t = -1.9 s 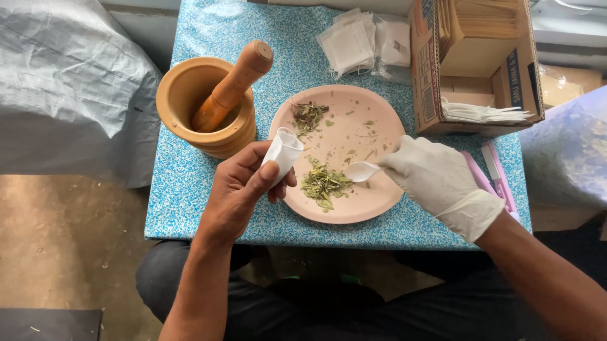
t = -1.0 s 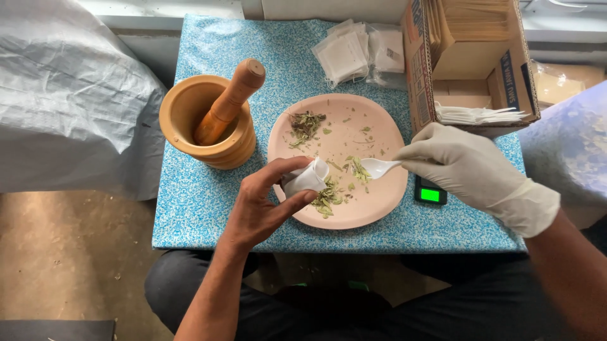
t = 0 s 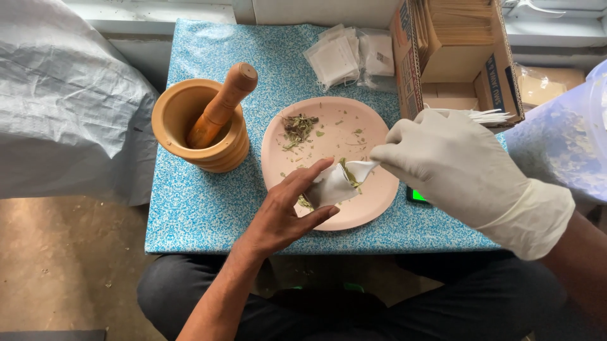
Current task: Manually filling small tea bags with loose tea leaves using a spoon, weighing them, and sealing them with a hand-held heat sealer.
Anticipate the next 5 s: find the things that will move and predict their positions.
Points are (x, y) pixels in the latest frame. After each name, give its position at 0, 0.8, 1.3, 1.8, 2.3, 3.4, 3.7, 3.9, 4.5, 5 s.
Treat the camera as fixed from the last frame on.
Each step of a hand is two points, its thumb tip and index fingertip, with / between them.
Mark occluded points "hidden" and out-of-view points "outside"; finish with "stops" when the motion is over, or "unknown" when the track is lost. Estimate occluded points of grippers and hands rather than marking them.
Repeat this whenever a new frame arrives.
white plastic spoon: (363, 169) (346, 163) (370, 142) (353, 182) (363, 184) stops
small white tea bag: (331, 187) (316, 176) (312, 173) (324, 178) (329, 188) (327, 185) (344, 199) (416, 171) (430, 165) (430, 163)
left hand: (336, 212)/(331, 160) (321, 193)/(316, 157) (313, 185)/(306, 145) (325, 190)/(321, 143) (329, 197)/(304, 140) (333, 200)/(302, 138) (348, 219)/(334, 156) (342, 206)/(308, 137) (324, 191)/(302, 136) (323, 189)/(300, 134)
right hand: (399, 156)/(386, 159) (397, 130)/(403, 173) (407, 144)/(392, 128) (369, 189)/(367, 182) (349, 163)/(331, 163) (336, 212)/(350, 172) (361, 193)/(360, 190) (438, 156)/(435, 155) (449, 148)/(451, 142) (472, 177)/(495, 156)

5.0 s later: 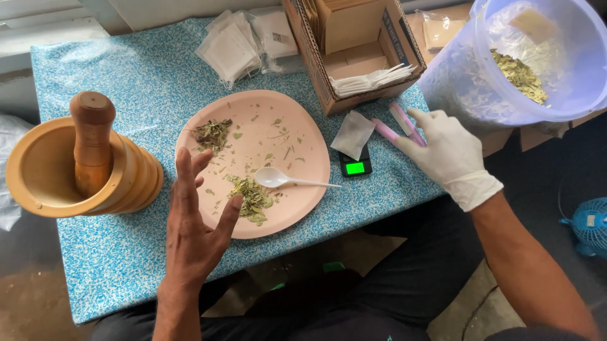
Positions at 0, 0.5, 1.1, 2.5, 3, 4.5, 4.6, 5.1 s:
small white tea bag: (353, 134) (353, 134) (353, 134) (281, 196) (276, 191) (270, 193) (269, 187) (265, 178)
left hand: (239, 199)/(180, 153) (239, 198)/(181, 154) (234, 198)/(176, 153) (275, 231)/(280, 201) (262, 220)/(263, 207) (243, 198)/(258, 184) (256, 205)/(256, 178) (239, 197)/(247, 181)
right hand: (393, 138)/(410, 111) (400, 151)/(420, 113) (385, 138)/(370, 129) (318, 206)/(289, 193) (287, 200)/(270, 177) (272, 179)/(260, 180) (274, 178)/(268, 179) (261, 180)/(262, 176)

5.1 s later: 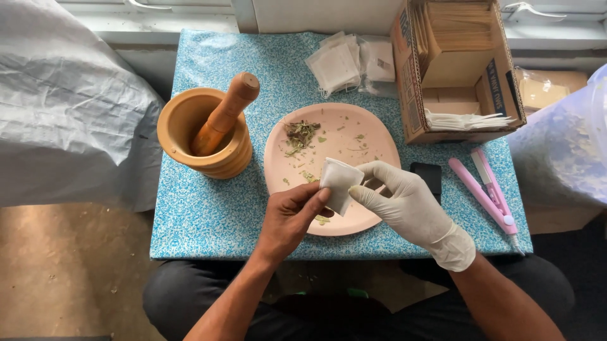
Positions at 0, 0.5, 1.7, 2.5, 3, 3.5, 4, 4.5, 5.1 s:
small white tea bag: (340, 185) (339, 185) (345, 199) (340, 193) (339, 190) (341, 192) (425, 131) (480, 104) (466, 119)
left hand: (327, 193)/(334, 181) (330, 194)/(338, 166) (343, 222)/(347, 185) (330, 199)/(344, 175) (325, 191)/(344, 180) (327, 198)/(345, 192) (312, 186)/(323, 157) (297, 176)/(303, 153) (300, 175)/(308, 158)
right hand: (349, 184)/(347, 181) (339, 192)/(344, 194) (357, 199)/(349, 192) (349, 174)/(343, 183) (349, 180)/(340, 179) (345, 199)/(343, 160) (437, 134)/(423, 129) (495, 96)/(484, 101) (474, 117)/(475, 124)

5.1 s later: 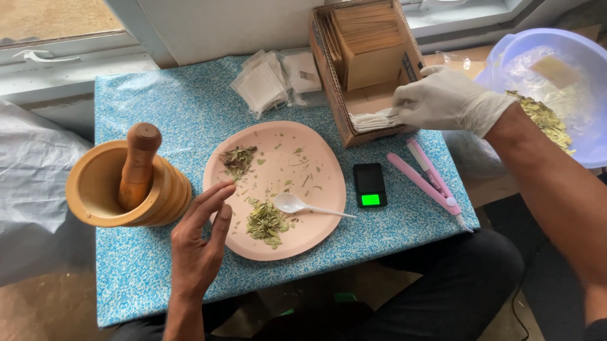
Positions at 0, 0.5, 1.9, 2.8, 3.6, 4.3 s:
white plastic spoon: (303, 206) (303, 206) (298, 204) (297, 204) (297, 204) (289, 220)
small white tea bag: hidden hidden hidden (257, 77) (261, 83) (290, 191)
left hand: (228, 209)/(234, 189) (226, 210)/(231, 190) (238, 185)/(242, 171) (262, 101)/(264, 102) (247, 79)/(247, 67) (279, 176)/(279, 176)
right hand: (397, 111)/(401, 116) (391, 99)/(393, 99) (321, 198)/(313, 193) (320, 200)/(315, 192) (320, 201)/(315, 193) (310, 215)/(300, 127)

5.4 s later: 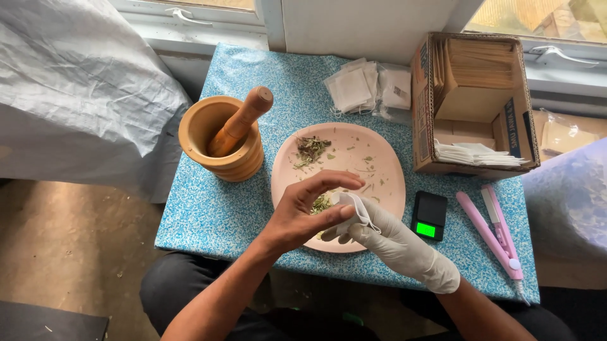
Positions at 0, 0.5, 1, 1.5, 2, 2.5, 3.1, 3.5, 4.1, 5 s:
white plastic spoon: (368, 211) (368, 211) hidden hidden hidden hidden hidden hidden hidden (357, 192)
small white tea bag: (355, 212) (343, 207) (345, 213) (340, 203) (342, 200) (343, 199) (339, 211) (338, 217) (329, 203) (270, 200)
left hand: (355, 210)/(359, 185) (337, 192)/(337, 186) (342, 196)/(345, 193) (345, 211)/(350, 187) (338, 203)/(343, 219) (335, 206)/(337, 220) (343, 229)/(357, 180) (337, 230)/(361, 189) (335, 217)/(339, 185) (272, 214)/(275, 180)
right hand: (348, 228)/(334, 208) (371, 207)/(382, 157) (356, 209)/(355, 192) (362, 200)/(357, 193) (377, 209)/(356, 201) (375, 206)/(362, 198) (360, 219)/(345, 208) (356, 219)/(347, 222) (351, 211)/(338, 200) (380, 203)/(384, 198)

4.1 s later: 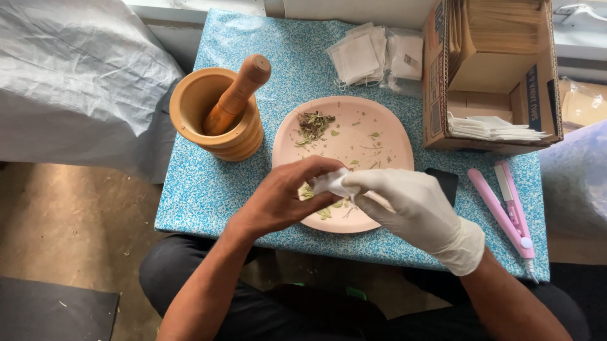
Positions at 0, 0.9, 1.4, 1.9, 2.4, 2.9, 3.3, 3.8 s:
white plastic spoon: hidden (364, 171) (333, 223) (328, 196) (336, 152) (306, 159) (347, 174) (385, 171)
small white tea bag: (334, 184) (270, 182) (269, 172) (267, 172) (265, 172) (263, 171) (266, 176) (277, 190)
left hand: (340, 198)/(345, 164) (274, 196)/(276, 160) (272, 186)/(275, 153) (271, 186)/(271, 153) (270, 185)/(269, 153) (268, 185)/(268, 152) (270, 188)/(272, 156) (282, 201)/(286, 174)
right hand: (358, 192)/(344, 181) (387, 182)/(392, 177) (365, 219)/(360, 213) (354, 199)/(352, 197) (359, 152)/(354, 148) (337, 155)/(316, 151) (375, 170)/(356, 165) (406, 177)/(396, 164)

